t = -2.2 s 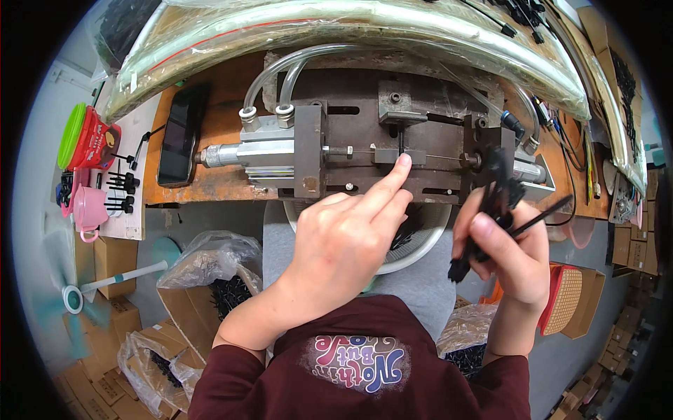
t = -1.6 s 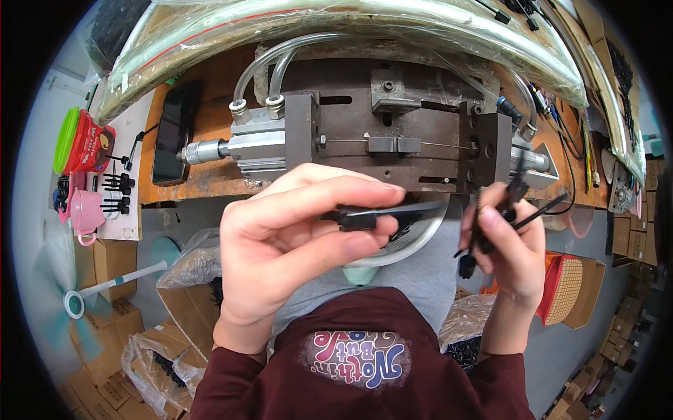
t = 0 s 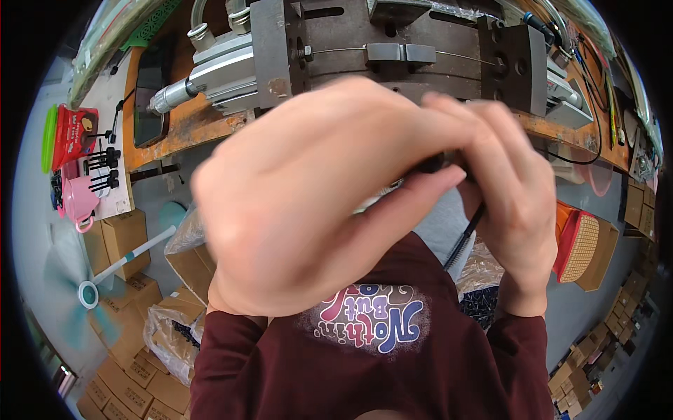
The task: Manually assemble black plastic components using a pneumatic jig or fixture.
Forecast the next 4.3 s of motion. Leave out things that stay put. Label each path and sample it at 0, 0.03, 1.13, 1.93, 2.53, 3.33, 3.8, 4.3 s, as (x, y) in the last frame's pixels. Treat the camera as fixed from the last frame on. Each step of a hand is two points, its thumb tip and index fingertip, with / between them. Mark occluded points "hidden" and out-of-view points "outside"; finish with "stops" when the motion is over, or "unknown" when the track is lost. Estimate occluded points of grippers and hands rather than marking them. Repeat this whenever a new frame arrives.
black plastic stem with block head: (431, 164) (422, 154) (402, 42) hidden hidden hidden hidden hidden
bunch of black plastic stems: (470, 226) (477, 222) (522, 176) (516, 192) (489, 207) (463, 220) (483, 186) (501, 197)
black plastic stem with block head: hidden hidden (519, 137) (405, 50) (404, 42) hidden hidden hidden
black plastic stem with block head: hidden hidden hidden hidden hidden (408, 176) (415, 223) (433, 219)
left hand: (405, 160)/(427, 108) (398, 148)/(416, 89) (416, 145)/(417, 114) (403, 146)/(410, 117) (408, 142)/(414, 99) (399, 221)/(406, 194) (392, 270)/(408, 250) (390, 276)/(406, 257)
right hand: (458, 153)/(443, 106) (466, 141)/(454, 91) (490, 155)/(463, 183) (483, 162)/(454, 180) (415, 155)/(421, 139) (409, 220)/(415, 199) (434, 181)/(416, 183) (457, 184)/(438, 189)

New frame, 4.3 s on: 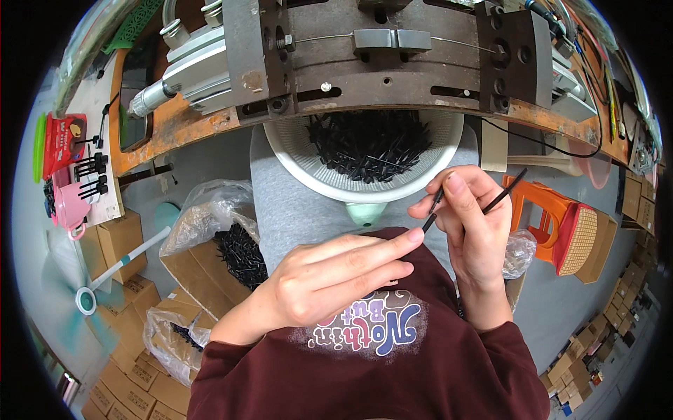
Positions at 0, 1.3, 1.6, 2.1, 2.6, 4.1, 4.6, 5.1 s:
bunch of black plastic stems: (503, 194) (510, 214) (520, 195) (489, 191) (469, 167) hidden hidden hidden
black plastic stem with block head: (430, 218) (429, 221) (398, 117) (391, 31) (386, 116) hidden hidden hidden
left hand: (385, 278)/(401, 259) (386, 276)/(397, 257) (379, 211)/(393, 173) (392, 127)/(399, 97) (418, 244)/(437, 213) (365, 218)/(367, 197) (360, 195)/(358, 165) (354, 199)/(359, 167)
right hand: (455, 180)/(435, 186) (450, 197)/(437, 189) (487, 182)/(462, 187) (495, 184)/(451, 195) (452, 179)/(441, 178) unknown

